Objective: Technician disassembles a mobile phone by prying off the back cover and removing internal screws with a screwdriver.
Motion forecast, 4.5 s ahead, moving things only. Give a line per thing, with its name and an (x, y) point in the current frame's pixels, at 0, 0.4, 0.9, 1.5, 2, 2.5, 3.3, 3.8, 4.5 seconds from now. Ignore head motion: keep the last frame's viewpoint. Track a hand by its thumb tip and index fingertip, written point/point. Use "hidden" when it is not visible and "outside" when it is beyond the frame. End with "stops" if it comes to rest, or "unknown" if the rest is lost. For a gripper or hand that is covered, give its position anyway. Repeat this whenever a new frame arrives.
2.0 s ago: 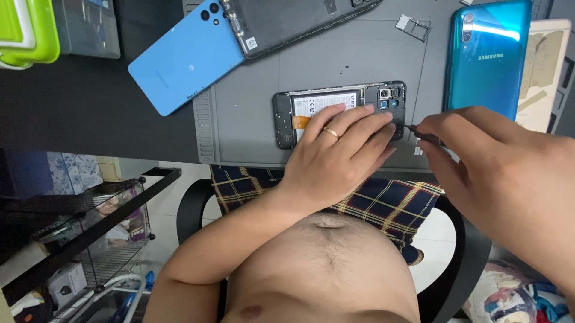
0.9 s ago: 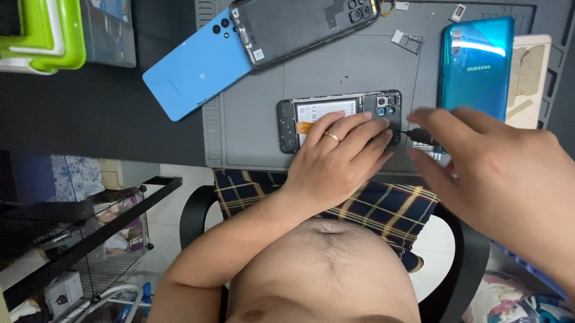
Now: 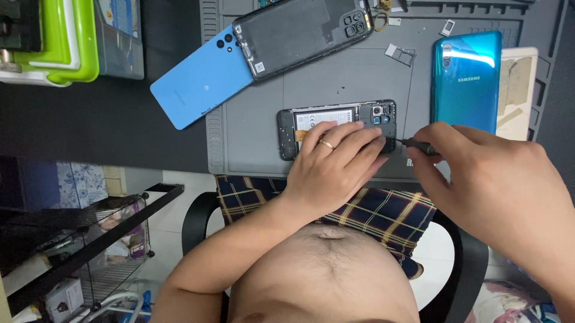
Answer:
small black precision screwdriver: (422, 146) (420, 141) (420, 143) (417, 142) (428, 146) (428, 130) (430, 128) (414, 125) (427, 133)
right hand: (418, 153)/(428, 145) (406, 147)/(419, 126) (414, 149)/(419, 135) (414, 153)/(408, 129) (426, 156)/(422, 144) (420, 135)/(426, 127) (415, 128)/(430, 128) (413, 138)/(409, 111) (429, 142)/(428, 129)

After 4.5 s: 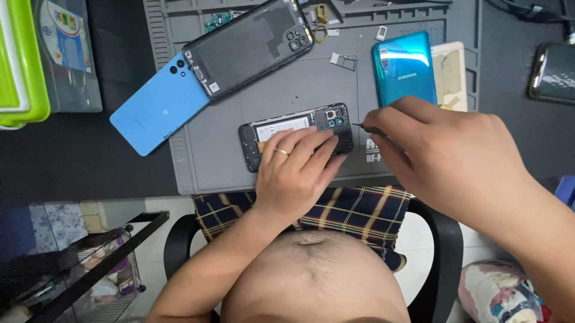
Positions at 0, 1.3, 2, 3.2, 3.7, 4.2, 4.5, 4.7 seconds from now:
small black precision screwdriver: (374, 129) (340, 105) (352, 94) (342, 105) (342, 106) (348, 122) (345, 112) (344, 112)
left hand: (343, 152)/(335, 140) (342, 157)/(334, 141) (342, 160)/(333, 142) (340, 158)/(331, 142) (319, 148)/(310, 132) (313, 144)/(306, 129) stops
right hand: (377, 137)/(374, 125) (348, 106)/(352, 101) (342, 102)/(349, 91) (336, 114)/(336, 90) (341, 109)/(339, 91) (340, 124)/(344, 115) (338, 113)/(342, 105) (332, 112)/(348, 105)

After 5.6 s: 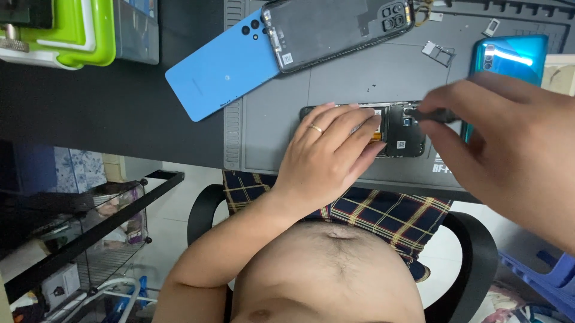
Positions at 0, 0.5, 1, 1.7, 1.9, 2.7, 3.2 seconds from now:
small black precision screwdriver: (438, 116) (472, 105) (453, 115) (468, 107) (464, 107) hidden hidden
left hand: (381, 140)/(377, 122) (380, 139)/(376, 122) (379, 140)/(374, 124) (380, 140)/(375, 123) (380, 139)/(375, 123) (384, 121)/(377, 79) outside
right hand: (425, 120)/(428, 110) (453, 102)/(465, 100) (445, 113)/(450, 111) (453, 106)/(459, 101) (451, 110)/(459, 100) (439, 108)/(474, 136) (456, 105)/(463, 92)

